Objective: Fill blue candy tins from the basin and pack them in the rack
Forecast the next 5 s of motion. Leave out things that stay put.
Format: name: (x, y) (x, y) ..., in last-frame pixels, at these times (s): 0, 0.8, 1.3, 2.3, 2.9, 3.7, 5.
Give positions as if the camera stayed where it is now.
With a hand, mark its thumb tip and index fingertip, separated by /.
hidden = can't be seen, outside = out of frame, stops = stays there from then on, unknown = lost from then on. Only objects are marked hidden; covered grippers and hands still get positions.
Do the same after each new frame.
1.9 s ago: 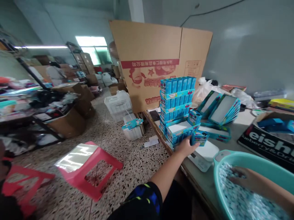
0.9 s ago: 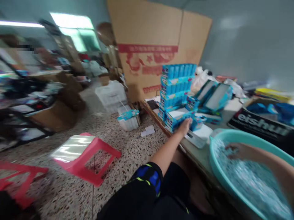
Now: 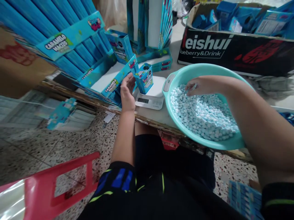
blue candy box: (145, 78) (205, 63) (194, 79) (194, 83) (197, 78) (193, 70) (195, 77)
handful of pale blue candies: hidden hidden (233, 50) (218, 65) (216, 68) (205, 61) hidden
left hand: (127, 85)/(134, 72) (206, 76)/(211, 57) (193, 86)/(198, 74) (196, 92)/(200, 79) (199, 88)/(203, 76) (198, 79)/(201, 66) (194, 87)/(200, 75)
right hand: (186, 96)/(185, 91) (180, 107)/(182, 104) (226, 38)/(225, 47) (239, 28)/(212, 53) (247, 22)/(211, 46) (203, 62)/(199, 57) (203, 74)/(194, 75)

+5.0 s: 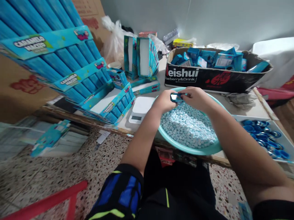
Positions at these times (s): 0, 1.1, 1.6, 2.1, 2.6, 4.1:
blue candy box: (176, 98) (178, 96) (135, 89) (137, 96) (139, 97) (157, 83)
left hand: (177, 106)/(180, 97) (178, 102)/(179, 93) (142, 92)/(136, 84) (140, 101)/(133, 95) (130, 99)/(129, 92) (152, 92)/(161, 89)
right hand: (181, 96)/(176, 97) (187, 96)/(183, 97) (165, 112)/(168, 112) (168, 117)/(168, 114) (170, 117)/(169, 115) (170, 114)/(168, 113)

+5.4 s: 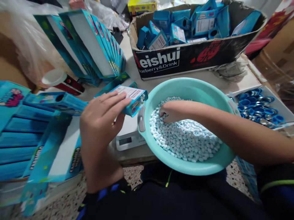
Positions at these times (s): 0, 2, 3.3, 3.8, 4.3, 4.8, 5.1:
blue candy box: (131, 99) (121, 111) (134, 103) (122, 118) stops
left hand: (125, 113)/(132, 102) (127, 117)/(117, 98) (133, 117)/(140, 112) (123, 124)/(120, 112) (105, 109)/(109, 113) (100, 106)/(105, 115) (94, 103)/(103, 110)

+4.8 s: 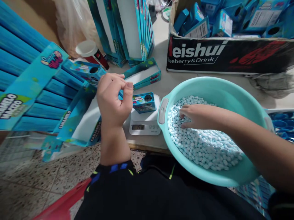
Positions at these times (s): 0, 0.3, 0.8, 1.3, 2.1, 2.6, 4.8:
left hand: (132, 85)/(131, 95) (127, 81)/(131, 90) (187, 141)/(186, 134) (189, 144)/(192, 139) (201, 142)/(194, 140) (195, 143)/(195, 141) (225, 131)/(223, 126)
right hand: (182, 127)/(183, 121) (184, 125)/(182, 122) (187, 112)/(186, 113) unknown

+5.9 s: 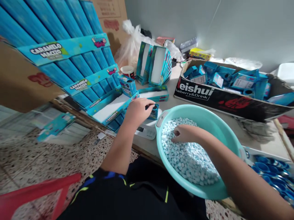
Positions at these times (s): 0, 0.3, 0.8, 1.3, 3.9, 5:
blue candy box: (153, 111) (153, 111) (153, 111) (153, 111) hidden (115, 88)
left hand: (154, 105)/(156, 106) (160, 109)/(160, 109) (181, 156)/(177, 148) (180, 153)/(180, 153) (173, 116)/(172, 110) (125, 95)/(107, 86)
right hand: (172, 141)/(178, 141) (172, 141)/(180, 140) (185, 136)/(186, 138) (183, 139)/(181, 138) unknown

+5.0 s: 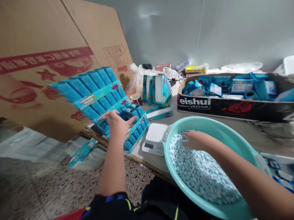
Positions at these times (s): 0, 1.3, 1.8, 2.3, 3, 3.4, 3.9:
blue candy box: hidden hidden (207, 90) (207, 90) (200, 100) (203, 99) (191, 122)
left hand: (135, 119)/(122, 115) (133, 124)/(131, 127) (191, 148)/(193, 143) (193, 137)/(196, 127) (187, 135)/(185, 118) (191, 140)/(193, 125) (192, 126)/(190, 117)

